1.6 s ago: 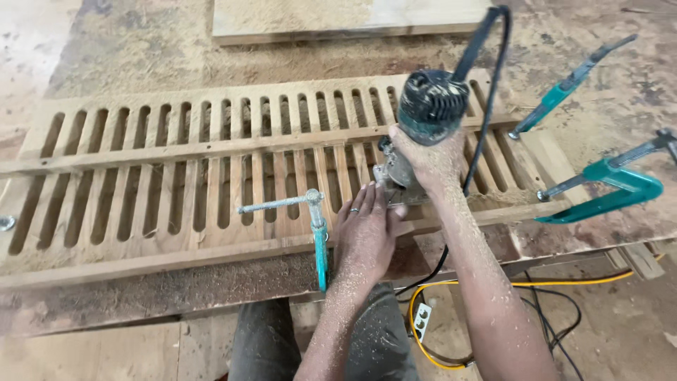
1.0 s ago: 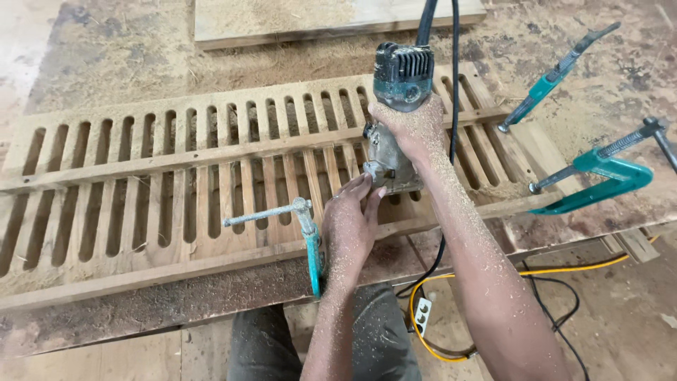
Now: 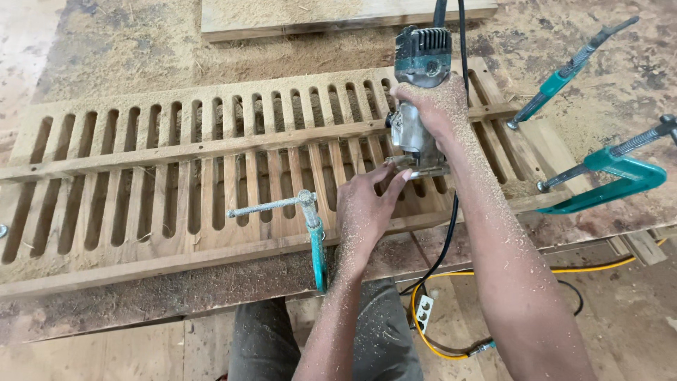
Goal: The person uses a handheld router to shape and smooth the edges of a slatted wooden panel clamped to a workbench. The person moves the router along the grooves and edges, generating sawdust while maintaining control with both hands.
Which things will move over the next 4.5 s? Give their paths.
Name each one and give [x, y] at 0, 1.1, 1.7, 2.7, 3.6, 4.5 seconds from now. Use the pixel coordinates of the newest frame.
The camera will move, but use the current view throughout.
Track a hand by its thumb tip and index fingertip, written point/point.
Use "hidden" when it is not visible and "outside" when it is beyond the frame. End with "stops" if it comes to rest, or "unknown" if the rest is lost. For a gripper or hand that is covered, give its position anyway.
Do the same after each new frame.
teal and black handheld trim router: [421, 95] [444, 132] [443, 128] [436, 117] [435, 110] [437, 110]
left hand: [404, 174]/[393, 167] [404, 195]/[396, 177] [404, 188]/[392, 175] [399, 174]/[388, 173] [391, 172]/[388, 164] [399, 176]/[389, 147]
right hand: [397, 121]/[410, 106] [405, 132]/[443, 107] [412, 126]/[439, 98] [409, 109]/[444, 80] [406, 105]/[447, 82] [402, 101]/[453, 85]

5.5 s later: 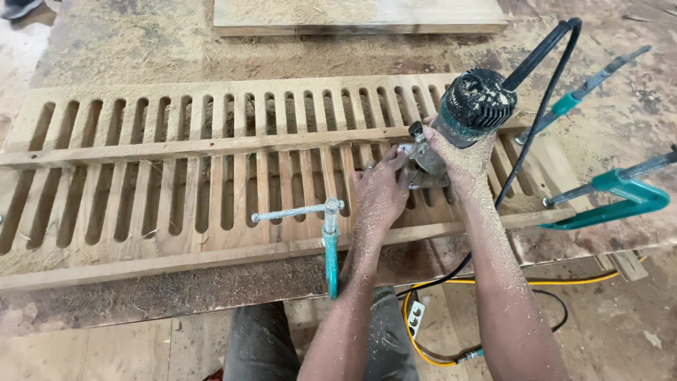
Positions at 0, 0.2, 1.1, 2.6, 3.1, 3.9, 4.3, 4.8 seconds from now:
teal and black handheld trim router: [457, 129] [459, 134] [462, 151] [463, 147] [470, 164] [475, 169] stops
left hand: [404, 176]/[409, 156] [404, 177]/[407, 153] [396, 183]/[403, 177] [436, 251]/[403, 175] [434, 246]/[408, 168] [429, 245]/[410, 172] [430, 243]/[413, 173] [432, 244]/[413, 179]
right hand: [424, 125]/[455, 104] [426, 133]/[453, 112] [428, 157]/[457, 132] [418, 151]/[453, 122] [422, 168]/[445, 147] [433, 176]/[445, 162] [428, 175]/[449, 161] [434, 176]/[447, 162]

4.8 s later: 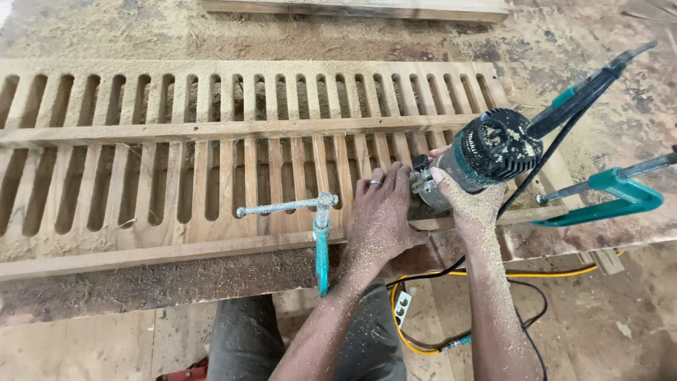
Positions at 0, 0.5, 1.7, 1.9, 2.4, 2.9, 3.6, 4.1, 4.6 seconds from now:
teal and black handheld trim router: [473, 165] [471, 164] [451, 122] [452, 117] [455, 125] [456, 130] [466, 140] [459, 146] [457, 125]
left hand: [426, 239]/[410, 171] [424, 238]/[406, 173] [426, 244]/[395, 168] [425, 242]/[394, 171] [435, 241]/[423, 189] [413, 295]/[396, 233] [362, 132]/[408, 122] [378, 142]/[422, 128] [371, 136]/[395, 139]
right hand: [432, 169]/[446, 155] [417, 177]/[434, 156] [404, 135]/[423, 113] [404, 134]/[422, 110] [403, 135]/[429, 108] [417, 143]/[436, 130] [424, 156]/[453, 126] [429, 155]/[457, 122] [418, 141]/[426, 123]

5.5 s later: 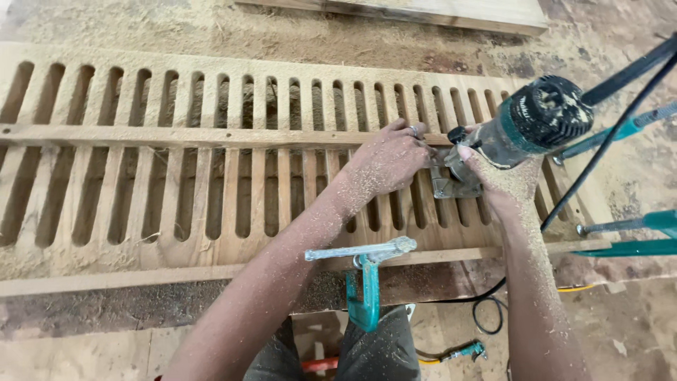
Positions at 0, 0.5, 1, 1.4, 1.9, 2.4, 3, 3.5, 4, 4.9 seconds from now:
teal and black handheld trim router: [510, 138] [514, 138] [506, 145] [504, 158] [504, 184] [531, 166] [508, 165] [524, 175] [533, 194] [534, 202]
left hand: [412, 168]/[417, 171] [406, 176]/[435, 172] [425, 174]/[449, 175] [425, 178]/[448, 177] [357, 148]/[392, 137] [519, 316]/[549, 290] [457, 282]/[438, 236] [464, 273]/[446, 246] [486, 279]/[466, 192] [482, 278]/[462, 196]
right hand: [459, 145]/[490, 120] [465, 146]/[498, 125] [456, 136]/[499, 119] [454, 157]/[492, 131] [499, 174]/[500, 151] [497, 156]/[513, 147] [459, 152]/[496, 129] [482, 166]/[496, 156] [477, 186]/[494, 173] [484, 194]/[511, 178]

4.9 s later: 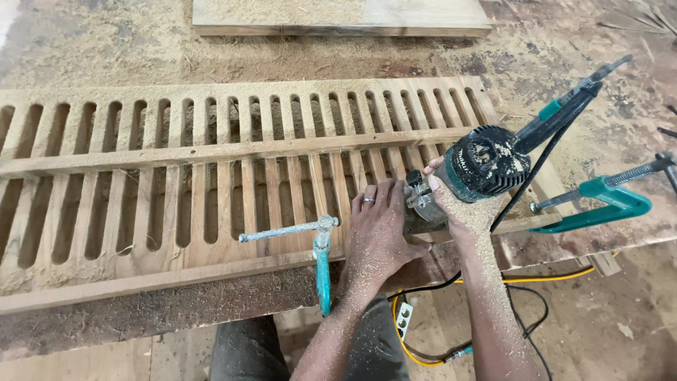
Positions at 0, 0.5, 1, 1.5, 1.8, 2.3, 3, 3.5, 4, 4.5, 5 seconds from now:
teal and black handheld trim router: [464, 178] [451, 147] [444, 130] [442, 126] [447, 126] [456, 145] [442, 133] [438, 118] [441, 109] [455, 115] [468, 136]
left hand: [427, 253]/[402, 181] [430, 251]/[394, 185] [432, 251]/[394, 182] [437, 248]/[396, 181] [438, 251]/[401, 182] [444, 264]/[408, 197] [418, 215]/[411, 179] [420, 196]/[403, 170] [435, 188]/[413, 168] [449, 192]/[427, 170] [436, 213]/[421, 180]
right hand: [424, 177]/[444, 159] [405, 146]/[436, 120] [412, 124]/[448, 104] [407, 121]/[445, 105] [413, 119]/[426, 111] [417, 140]/[431, 132] [406, 154]/[435, 127] [413, 117]/[406, 111] [408, 101]/[409, 110] [418, 113]/[430, 119] [427, 135]/[462, 103]

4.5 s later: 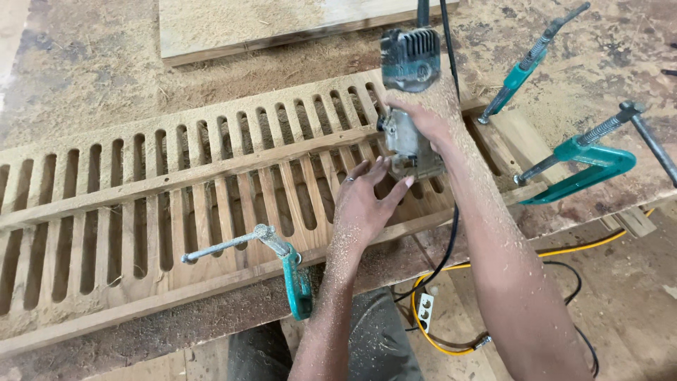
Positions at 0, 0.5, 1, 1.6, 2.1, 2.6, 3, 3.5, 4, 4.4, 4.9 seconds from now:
teal and black handheld trim router: [411, 99] [427, 119] [437, 129] [430, 123] [427, 115] [423, 111] [424, 108] stops
left hand: [410, 179]/[391, 160] [406, 201]/[390, 170] [403, 204]/[388, 169] [399, 196]/[381, 164] [396, 194]/[377, 163] [399, 195]/[377, 162] [400, 196]/[377, 162] [399, 196]/[376, 161] [398, 186]/[377, 154] [401, 189]/[381, 154] [404, 194]/[381, 154]
right hand: [375, 104]/[397, 107] [388, 124]/[419, 86] [389, 134]/[428, 111] [397, 126]/[404, 110] [393, 118]/[403, 100] [396, 114]/[417, 87] [398, 113]/[429, 78] [391, 111]/[418, 80] [393, 108]/[423, 79] [397, 108]/[431, 81] [393, 106]/[412, 88]

